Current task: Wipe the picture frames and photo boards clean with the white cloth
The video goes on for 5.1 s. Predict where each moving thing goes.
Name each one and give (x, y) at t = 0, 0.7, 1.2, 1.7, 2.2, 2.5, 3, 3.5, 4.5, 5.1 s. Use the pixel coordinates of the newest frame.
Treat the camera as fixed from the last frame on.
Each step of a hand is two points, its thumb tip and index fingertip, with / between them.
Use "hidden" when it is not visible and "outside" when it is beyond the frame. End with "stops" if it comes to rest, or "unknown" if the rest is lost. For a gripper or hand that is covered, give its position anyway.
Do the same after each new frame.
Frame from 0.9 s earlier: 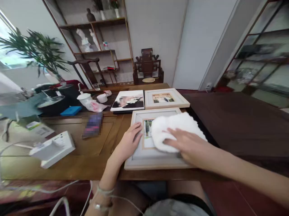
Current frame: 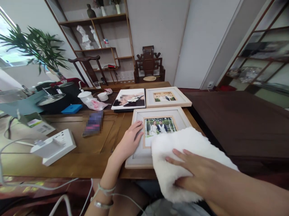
white fluffy cloth: (185, 161) (173, 115) (184, 159) (168, 106) (170, 114) (171, 120) (164, 139) (191, 119) (214, 129) (149, 109)
right hand: (194, 186)/(169, 181) (176, 128)/(159, 126) (185, 185)/(163, 179) (169, 118)/(154, 115) unknown

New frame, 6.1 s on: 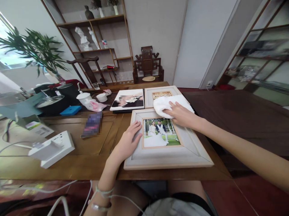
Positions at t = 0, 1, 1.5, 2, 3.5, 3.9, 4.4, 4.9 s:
white fluffy cloth: (173, 106) (172, 107) (181, 152) (171, 107) (175, 160) (166, 119) (168, 139) (166, 131)
right hand: (175, 116)/(161, 112) (173, 118)/(159, 115) (200, 178)/(169, 177) (172, 118)/(157, 114) (194, 183)/(162, 187) (172, 134)/(155, 128) (174, 158)/(152, 158) (178, 148)/(155, 147)

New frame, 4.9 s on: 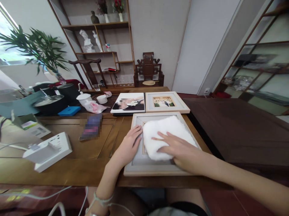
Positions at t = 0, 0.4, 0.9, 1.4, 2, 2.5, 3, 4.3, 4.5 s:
white fluffy cloth: (168, 137) (159, 110) (163, 150) (192, 128) (182, 121) (180, 141) (174, 115) (177, 149) (174, 158)
left hand: (141, 137)/(146, 130) (140, 135)/(142, 123) (140, 134)/(143, 127) (142, 138)/(145, 130) stops
right hand: (180, 154)/(156, 153) (163, 122)/(147, 120) (173, 171)/(153, 178) (210, 135)/(192, 142) (182, 135)/(167, 131) (191, 162)/(165, 155) (175, 128)/(160, 124) (198, 172)/(169, 173) (202, 184)/(167, 181)

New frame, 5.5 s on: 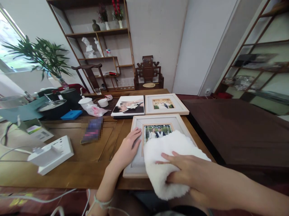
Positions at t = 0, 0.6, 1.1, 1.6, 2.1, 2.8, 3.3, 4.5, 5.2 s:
white fluffy cloth: (172, 162) (168, 116) (171, 164) (166, 115) (174, 160) (164, 121) (167, 158) (182, 144) (150, 117)
right hand: (190, 185)/(163, 187) (173, 129)/(156, 127) (185, 189)/(158, 188) (170, 127)/(153, 123) (183, 185)/(159, 182) (167, 134)/(150, 130) (184, 179)/(155, 177) (204, 159)/(181, 165) (155, 125)/(142, 124)

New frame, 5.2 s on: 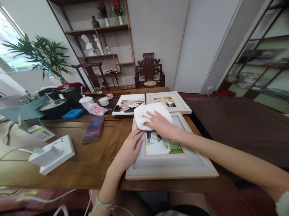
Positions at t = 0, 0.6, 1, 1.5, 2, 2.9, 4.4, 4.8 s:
white fluffy cloth: (152, 116) (185, 116) (192, 156) (177, 113) (196, 169) (185, 142) (178, 121) (172, 120)
right hand: (157, 124)/(143, 123) (193, 126)/(177, 128) (200, 182)/(174, 172) (181, 123)/(165, 118) (207, 189)/(181, 189) (195, 162)/(169, 157) (180, 136)/(164, 127) (180, 134)/(160, 130)

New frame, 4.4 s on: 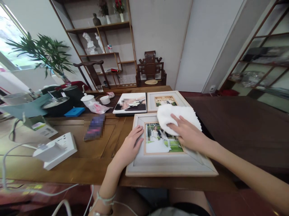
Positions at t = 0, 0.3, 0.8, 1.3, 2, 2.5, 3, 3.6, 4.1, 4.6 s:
white fluffy cloth: (178, 120) (172, 119) (172, 156) (170, 114) (164, 146) (165, 121) (174, 161) (160, 114) (167, 150) (191, 112)
left hand: (143, 138)/(147, 130) (143, 138)/(146, 130) (143, 138)/(146, 130) (143, 138)/(146, 130) (141, 137)/(146, 130) (141, 136)/(146, 129) (141, 137)/(146, 129) (139, 134)/(142, 125) (141, 137)/(142, 125) (144, 140)/(147, 129)
right hand: (180, 135)/(164, 126) (180, 133)/(160, 128) (194, 183)/(162, 179) (172, 128)/(156, 122) (181, 165)/(157, 161) (166, 134)/(152, 132) (191, 179)/(167, 189) (163, 125)/(147, 121) (176, 177)/(155, 174) (204, 113)/(189, 114)

